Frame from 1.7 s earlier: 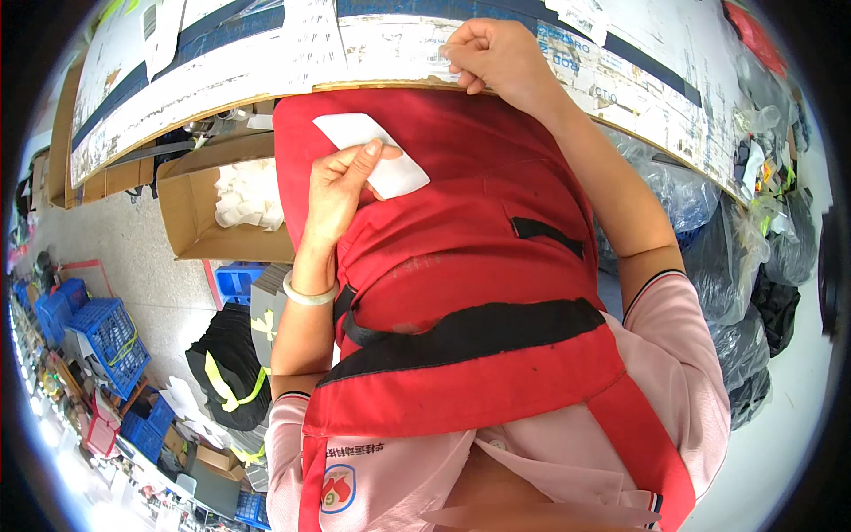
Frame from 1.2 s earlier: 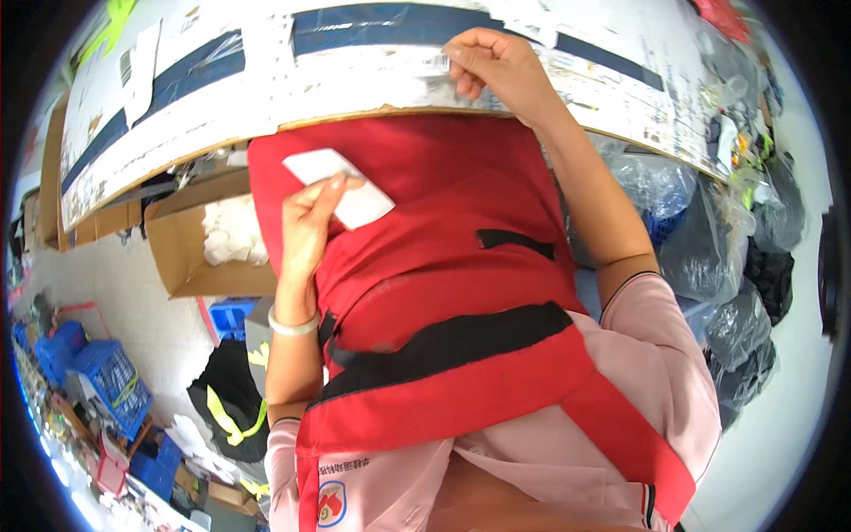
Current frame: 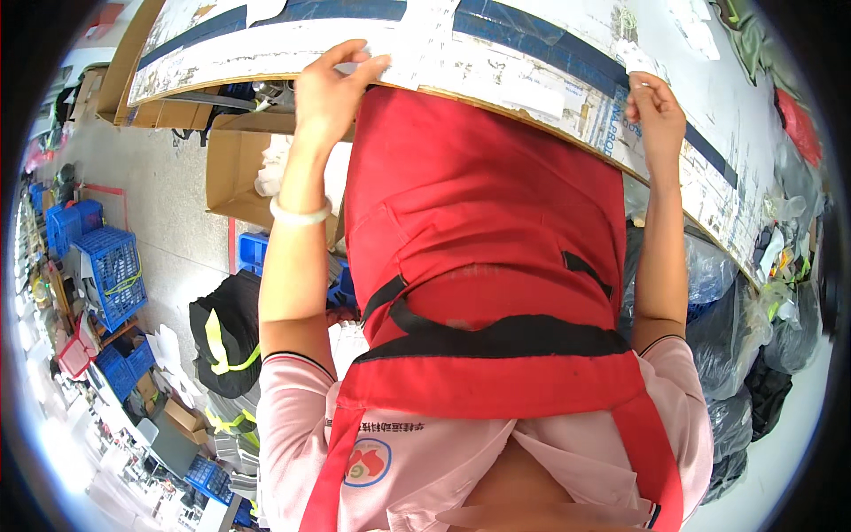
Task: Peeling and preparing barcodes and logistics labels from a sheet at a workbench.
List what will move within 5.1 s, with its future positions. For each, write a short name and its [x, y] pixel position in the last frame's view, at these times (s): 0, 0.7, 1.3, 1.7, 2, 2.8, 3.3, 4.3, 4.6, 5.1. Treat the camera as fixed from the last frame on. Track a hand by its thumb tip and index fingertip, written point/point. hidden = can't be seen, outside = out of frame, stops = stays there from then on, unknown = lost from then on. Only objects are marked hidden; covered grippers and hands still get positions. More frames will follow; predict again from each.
white barcode label strip: [428, 40] [428, 40] [455, 133] [448, 134] [451, 149] [468, 179] [468, 174] [480, 163] stops
small white barcode label: hidden hidden hidden hidden hidden hidden [485, 156] [529, 90] [525, 90] [523, 91]
left hand: [374, 63]/[364, 50] [375, 54]/[376, 59] [380, 66]/[378, 54] [399, 68]/[396, 57] [446, 122]/[454, 116] [478, 166]/[488, 159] [480, 162]/[481, 155] stops
right hand: [636, 83]/[631, 76] [545, 92]/[537, 81] [471, 184]/[477, 180] [470, 182]/[476, 178] [475, 185]/[478, 179] [512, 162]/[498, 163] [515, 153]/[504, 157] [547, 85]/[546, 92] [541, 85]/[542, 92] [539, 87]/[540, 94]

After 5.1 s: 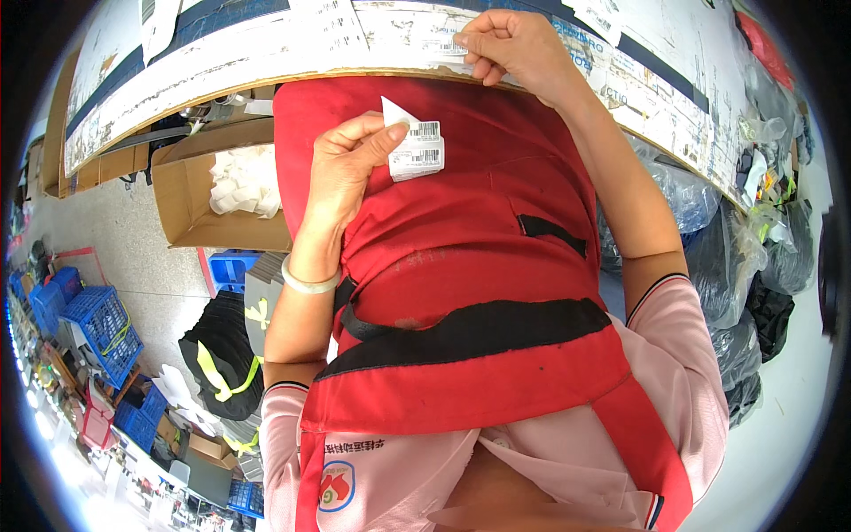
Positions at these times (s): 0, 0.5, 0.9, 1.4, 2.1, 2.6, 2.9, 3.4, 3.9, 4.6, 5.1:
small white barcode label: [441, 47] [439, 46] [452, 43] [581, 16] hidden hidden hidden hidden hidden hidden hidden
small white barcode label: hidden hidden hidden hidden [418, 129] [407, 135] [450, 51] [444, 45] [444, 46] [443, 47] [584, 18]
left hand: [398, 132]/[405, 125] [400, 133]/[406, 126] [402, 134]/[409, 129] [395, 134]/[400, 129] [400, 137]/[405, 127] [379, 110]/[397, 122] [375, 106]/[392, 117] [386, 105]/[399, 119] unknown
right hand: [458, 38]/[463, 45] [462, 37]/[467, 50] [474, 37]/[474, 45] [594, 19]/[608, 30] [435, 125]/[432, 126] [430, 132]/[427, 123] [474, 40]/[473, 46] [463, 35]/[466, 42] unknown

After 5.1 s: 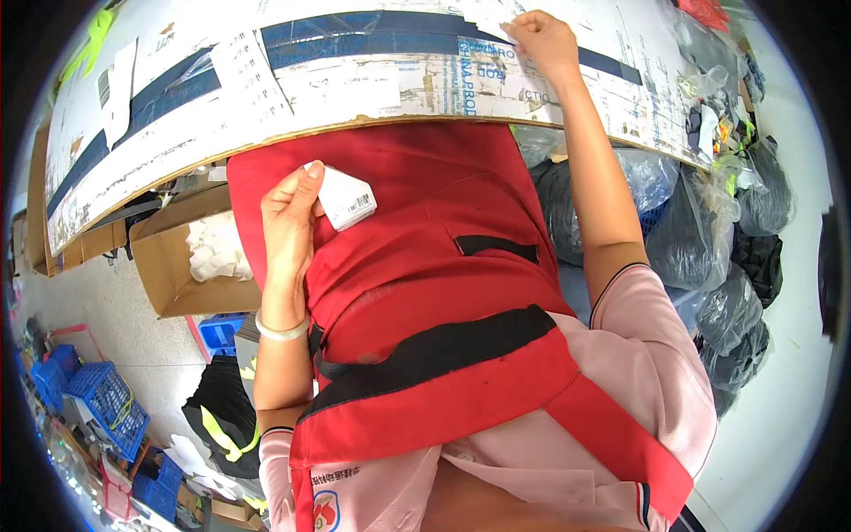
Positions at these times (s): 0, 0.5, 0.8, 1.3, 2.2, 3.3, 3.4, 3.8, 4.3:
small white barcode label: hidden hidden [337, 183] [351, 180] [359, 94] [374, 95] [409, 67] [499, 22] hidden
left hand: [315, 166]/[331, 174] [301, 166]/[320, 158] [329, 183]/[337, 159] [346, 184]/[355, 178] [311, 159]/[340, 164] [300, 165]/[334, 160] [316, 186]/[329, 164] [320, 188]/[329, 167] [338, 194]/[336, 171]
right hand: [509, 21]/[511, 24] [363, 198]/[368, 197] [357, 186]/[360, 186] [365, 163]/[364, 159] [371, 81]/[379, 87] [393, 81]/[393, 86] [435, 56]/[432, 63] [509, 35]/[525, 16] [352, 185]/[355, 188]

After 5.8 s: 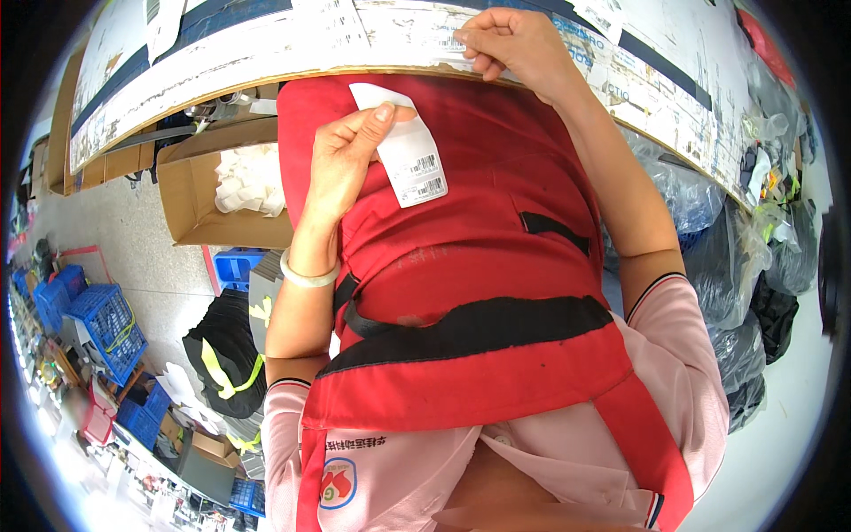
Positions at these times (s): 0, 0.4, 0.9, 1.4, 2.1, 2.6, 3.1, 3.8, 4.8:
white barcode label strip: [404, 146] [406, 147] [403, 147] [400, 151] [405, 153] [393, 127] [397, 131] [393, 133] [400, 137]
small white barcode label: [441, 41] [440, 41] [447, 42] [421, 108] [591, 11] hidden hidden hidden hidden
small white barcode label: hidden hidden hidden hidden hidden hidden [400, 136] [443, 43] [439, 46]
left hand: [386, 108]/[411, 115] [389, 109]/[411, 116] [385, 109]/[407, 115] [397, 123]/[403, 114] [399, 134]/[411, 115] [384, 119]/[395, 106] [409, 143]/[416, 139] [382, 113]/[408, 127] [394, 121]/[414, 131]
right hand: [466, 37]/[468, 40] [466, 34]/[468, 43] [467, 33]/[465, 37] [452, 84]/[444, 80] [609, 21]/[608, 19] [430, 154]/[429, 155] [433, 121]/[431, 120] [463, 32]/[463, 39] [454, 35]/[459, 43]

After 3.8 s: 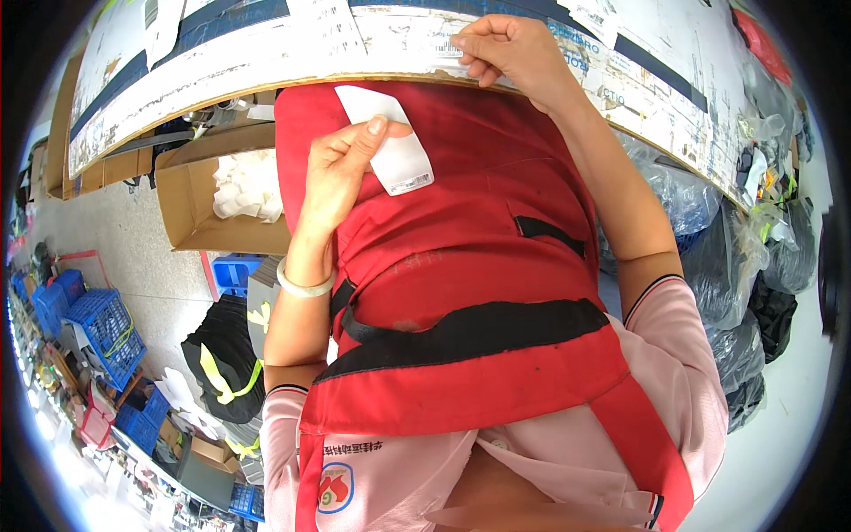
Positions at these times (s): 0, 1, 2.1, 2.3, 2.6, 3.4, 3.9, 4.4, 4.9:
white barcode label strip: [390, 140] [397, 144] [391, 147] [391, 148] [384, 156] [383, 160] [394, 158] [374, 128] [376, 139]
small white barcode label: [439, 49] [435, 53] [473, 82] [429, 140] [424, 123] [500, 83] [623, 24] hidden hidden
small white barcode label: hidden hidden hidden hidden hidden hidden hidden [414, 147] [400, 164]
left hand: [379, 121]/[404, 133] [390, 128]/[411, 137] [386, 144]/[404, 138] [406, 162]/[408, 151] [394, 154]/[398, 145] [377, 150]/[392, 143] [399, 164]/[401, 137] [395, 147]/[404, 129] [405, 174]/[410, 160]
right hand: [458, 39]/[458, 45] [449, 42]/[454, 49] [505, 66]/[498, 71] [453, 117]/[448, 121] [469, 85]/[458, 63] [527, 74]/[515, 78] [628, 21]/[640, 17] [438, 150]/[433, 154] [427, 150]/[427, 147]

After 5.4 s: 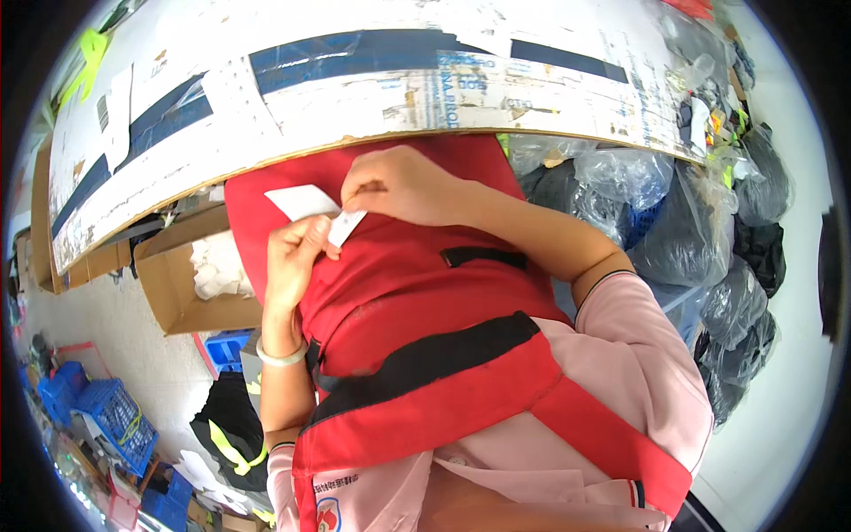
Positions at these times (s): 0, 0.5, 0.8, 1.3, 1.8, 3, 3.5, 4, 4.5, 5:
white barcode label strip: [314, 210] [310, 213] [311, 213] [313, 215] [313, 215] [300, 210] [295, 217] [193, 296] hidden hidden
small white barcode label: [346, 226] [350, 115] [344, 108] [343, 108] [342, 112] [331, 191] [337, 183] [468, 77] [471, 64] [470, 60]
left hand: [328, 222]/[343, 223] [308, 204]/[336, 213] [313, 206]/[337, 214] [315, 207]/[337, 214] [317, 207]/[337, 212] [317, 209]/[323, 202] [307, 216]/[315, 207] [206, 281]/[210, 271] [215, 271]/[213, 264] [248, 229]/[250, 220]
right hand: [357, 204]/[356, 202] [362, 104]/[367, 109] [357, 100]/[363, 103] [353, 99]/[362, 104] [352, 100]/[360, 103] [354, 147]/[342, 132] [350, 172]/[350, 171] [482, 73]/[479, 74] [486, 70]/[487, 70] [490, 66]/[492, 63]

